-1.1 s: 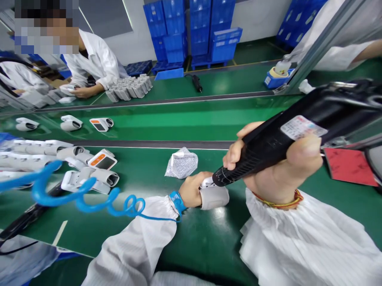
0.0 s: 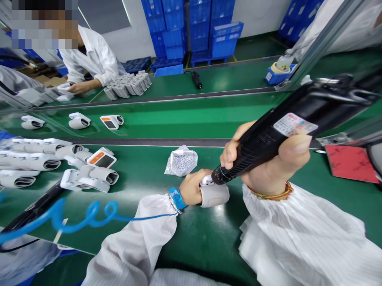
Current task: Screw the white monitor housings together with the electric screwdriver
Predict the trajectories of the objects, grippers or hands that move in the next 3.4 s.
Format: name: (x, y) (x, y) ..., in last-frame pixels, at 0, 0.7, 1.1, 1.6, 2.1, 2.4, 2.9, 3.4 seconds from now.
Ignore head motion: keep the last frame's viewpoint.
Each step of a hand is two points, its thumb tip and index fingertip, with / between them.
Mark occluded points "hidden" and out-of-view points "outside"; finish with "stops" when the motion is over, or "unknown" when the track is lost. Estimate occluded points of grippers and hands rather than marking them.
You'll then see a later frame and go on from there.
black electric screwdriver: (276, 133) (250, 142) (246, 143) (244, 142) (244, 142) (247, 141) (249, 136) (251, 134)
white wrist monitor with grey cuff: (213, 192) (199, 174) (164, 120) (165, 106) stops
left hand: (216, 191)/(215, 176) (198, 170)/(193, 158) (163, 121)/(162, 125) (183, 137)/(179, 139) (186, 159)/(186, 161) (196, 162)/(195, 162) (204, 167)/(200, 168) (204, 169)/(200, 169)
right hand: (297, 132)/(239, 139) (279, 122)/(257, 136) (271, 129)/(250, 136) (269, 128)/(249, 135) (268, 128)/(249, 134) (275, 126)/(252, 133) (277, 120)/(249, 127) (277, 120)/(249, 125)

